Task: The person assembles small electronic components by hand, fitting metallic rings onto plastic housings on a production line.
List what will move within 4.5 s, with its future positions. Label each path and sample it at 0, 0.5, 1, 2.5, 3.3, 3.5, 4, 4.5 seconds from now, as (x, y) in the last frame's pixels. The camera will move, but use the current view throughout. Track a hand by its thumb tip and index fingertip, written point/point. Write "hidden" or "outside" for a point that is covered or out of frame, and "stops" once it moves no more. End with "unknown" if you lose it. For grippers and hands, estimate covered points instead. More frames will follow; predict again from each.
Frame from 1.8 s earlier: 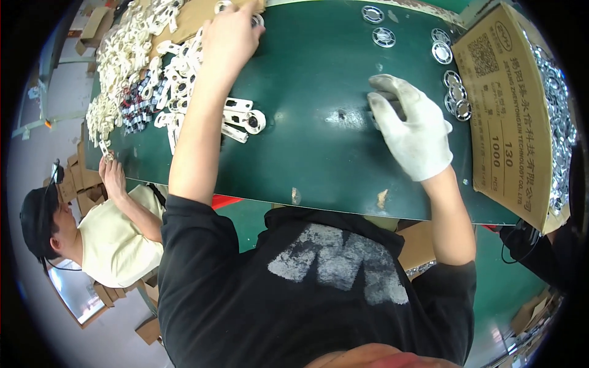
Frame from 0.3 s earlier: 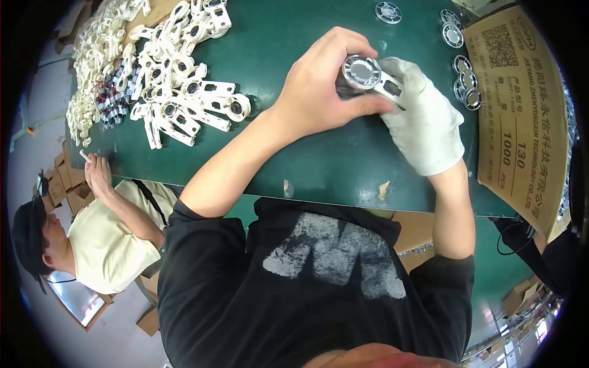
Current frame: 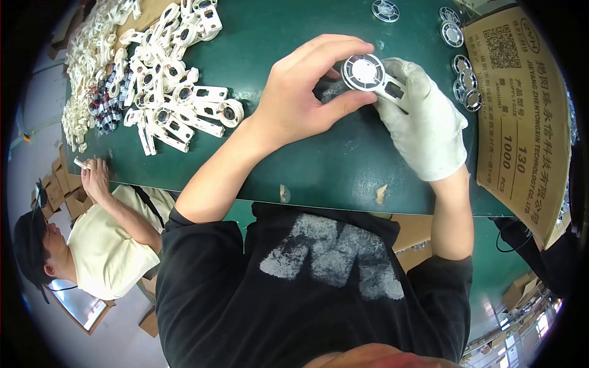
white plastic fan housing: (377, 81) (384, 97) (369, 89) hidden hidden hidden hidden hidden
white plastic fan housing: hidden hidden hidden (426, 45) (376, 84) (376, 83) (374, 80) (378, 89)
chrome ring cover: (364, 72) (369, 97) (359, 90) hidden hidden hidden hidden hidden
chrome ring cover: (386, 11) (386, 11) (386, 11) (390, 11) (367, 76) (365, 73) (362, 70) (373, 88)
left hand: (364, 95)/(370, 47) (361, 111)/(381, 76) (373, 99)/(384, 77) (397, 26)/(386, 6) (365, 94)/(377, 53) (362, 96)/(370, 50) (359, 90)/(360, 46) (377, 94)/(385, 70)
right hand: (377, 91)/(386, 63) (370, 106)/(371, 97) (351, 102)/(353, 86) (423, 53)/(431, 39) (373, 89)/(378, 67) (375, 93)/(379, 66) (372, 93)/(378, 64) (356, 100)/(351, 81)

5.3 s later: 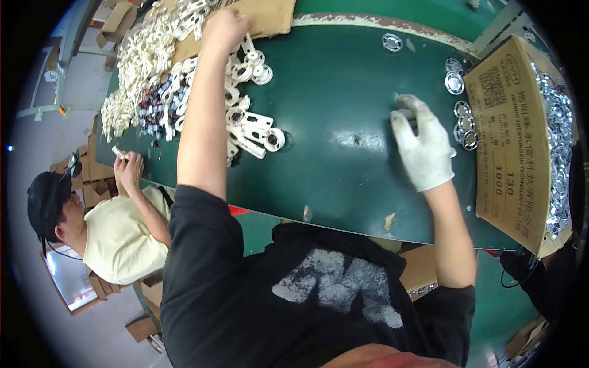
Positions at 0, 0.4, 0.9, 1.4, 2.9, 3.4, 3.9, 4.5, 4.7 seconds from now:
white plastic fan housing: (247, 42) (398, 86) (433, 99) (411, 112) (395, 134) (385, 136) hidden hidden hidden
chrome ring cover: (392, 42) (392, 42) (402, 68) (366, 125) (387, 134) (377, 134) hidden hidden hidden
left hand: (249, 18)/(235, 12) (400, 59)/(393, 54) (405, 80)/(407, 55) (370, 140)/(357, 110) (374, 143)/(401, 112) (381, 139)/(396, 123) outside (238, 53)/(242, 37) (269, 41)/(278, 35)
right hand: (397, 116)/(402, 100) (392, 116)/(428, 76) (424, 104)/(436, 97) (410, 117)/(414, 110) (375, 142)/(376, 133) (366, 144)/(377, 131) (392, 118)/(402, 101) (388, 122)/(393, 105) (379, 123)/(382, 103)

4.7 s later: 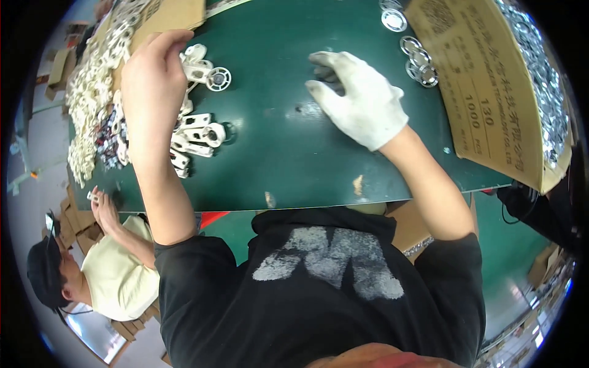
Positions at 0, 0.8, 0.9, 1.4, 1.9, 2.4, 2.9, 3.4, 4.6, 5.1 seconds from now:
white plastic fan housing: hidden (169, 50) (155, 65) (351, 50) (379, 33) (353, 77) (337, 102) (329, 104) hidden hidden
white plastic fan housing: hidden hidden hidden hidden hidden hidden hidden hidden (209, 47) (318, 68)
chrome ring cover: (428, 76) (428, 76) (428, 76) (428, 76) (338, 79) (309, 113) (327, 95) (318, 103) hidden hidden
chrome ring cover: hidden (369, 51) (356, 53) (342, 57) (324, 62) (324, 62) (324, 62) (324, 62) (324, 62) (319, 72)
chrome ring cover: (410, 46) (361, 31) (348, 31) (330, 35) (308, 41) stops
left hand: (177, 42)/(186, 33) (179, 45)/(165, 39) (144, 53)/(141, 49) (337, 36)/(318, 48) (347, 96)/(341, 65) (321, 135)/(303, 90) (328, 116)/(315, 77) (319, 121)/(309, 82) (215, 55)/(207, 43) (306, 81)/(308, 34)
right hand: (318, 84)/(317, 63) (349, 44)/(371, 22) (339, 55)/(362, 28) (334, 61)/(339, 30) (368, 43)/(378, 28) (353, 84)/(355, 67) (340, 108)/(336, 90) (328, 121)/(319, 111) (316, 104)/(314, 92) (318, 91)/(323, 45)

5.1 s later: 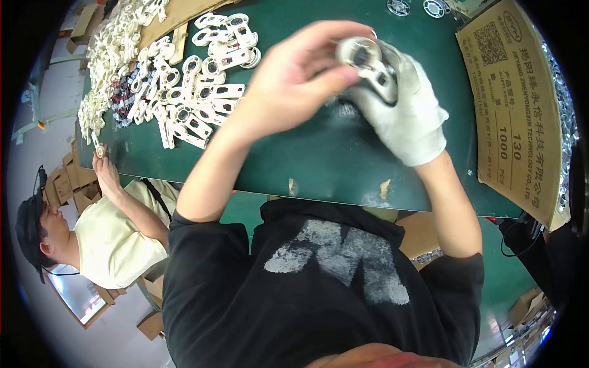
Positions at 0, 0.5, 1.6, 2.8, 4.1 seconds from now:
white plastic fan housing: (368, 66) (418, 48) (378, 91) (347, 83) (248, 31)
chrome ring cover: (365, 70) (357, 78) (372, 88) (340, 81) hidden
left hand: (357, 77)/(365, 30) (363, 94)/(364, 65) (367, 108)/(379, 68) (345, 64)/(347, 61) (220, 27)/(226, 14)
right hand: (361, 88)/(377, 44) (408, 54)/(414, 46) (389, 102)/(388, 81) (357, 102)/(364, 73) (372, 87)/(371, 70)

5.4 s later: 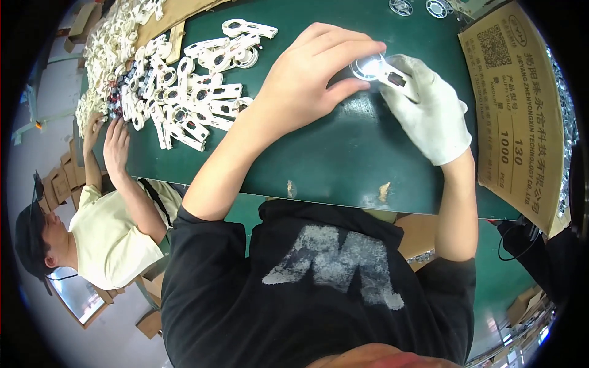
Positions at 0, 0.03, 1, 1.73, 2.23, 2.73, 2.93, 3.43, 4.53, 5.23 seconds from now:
white plastic fan housing: (387, 75) (386, 75) (388, 104) (345, 55) hidden hidden hidden hidden hidden hidden
white plastic fan housing: hidden hidden hidden hidden (247, 36) (344, 50) (344, 34) (453, 39) (385, 92) (378, 101)
white plastic fan housing: hidden hidden hidden hidden hidden (327, 63) (338, 63) (311, 44) stops
white plastic fan housing: hidden hidden hidden hidden (237, 59) (237, 34) (242, 37) (256, 44) stops
chrome ring cover: (367, 64) (366, 65) (373, 101) (328, 41) hidden hidden hidden hidden hidden hidden
chrome ring cover: (394, 70) (394, 70) (394, 70) (394, 70) (394, 70) (394, 70) (394, 70) (398, 73) (359, 93) (363, 92)
left hand: (358, 78)/(378, 45) (358, 82)/(380, 50) (362, 117)/(372, 101) (334, 26)/(339, 37) (231, 28)/(234, 17) (346, 30)/(347, 17) (335, 12)/(339, 3) (402, 88)/(405, 56) (356, 118)/(385, 101) (365, 113)/(375, 70)
right hand: (391, 84)/(395, 60) (386, 89)/(391, 63) (365, 115)/(367, 107) (377, 82)/(387, 54) (376, 87)/(377, 69) (376, 87)/(388, 35) (369, 94)/(383, 42) (443, 44)/(453, 41) (386, 97)/(383, 77) (378, 109)/(377, 84)

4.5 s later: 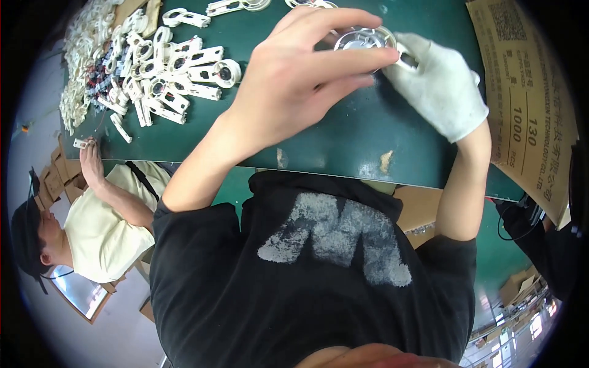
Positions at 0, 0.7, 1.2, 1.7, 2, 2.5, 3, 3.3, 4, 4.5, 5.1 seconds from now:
white plastic fan housing: (390, 50) (382, 59) (375, 55) outside hidden hidden hidden hidden hidden hidden hidden
white plastic fan housing: (308, 4) (308, 4) (308, 4) (308, 4) (308, 4) (295, 7) (324, 58) (436, 2) (407, 32) (389, 40) (398, 55)
white plastic fan housing with wires: (329, 6) (329, 6) (329, 6) (329, 6) (329, 6) (334, 16) (305, 4) stops
chrome ring cover: (361, 48) (365, 48) (372, 62) outside hidden hidden hidden hidden hidden hidden hidden
chrome ring cover: outside outside outside outside outside outside outside outside (393, 24) (371, 33) (382, 56)
left hand: (356, 77)/(392, 59) (367, 72)/(380, 23) (376, 94)/(382, 12) outside unknown
right hand: (390, 57)/(386, 36) (382, 68)/(380, 42) (353, 74)/(348, 76) (393, 30)/(398, 16) (398, 26)/(397, 14) (388, 20)/(392, 8) (345, 59)/(341, 33) (424, 8)/(434, 13) (399, 42)/(402, 22) (389, 53)/(393, 31) (374, 66)/(377, 67)

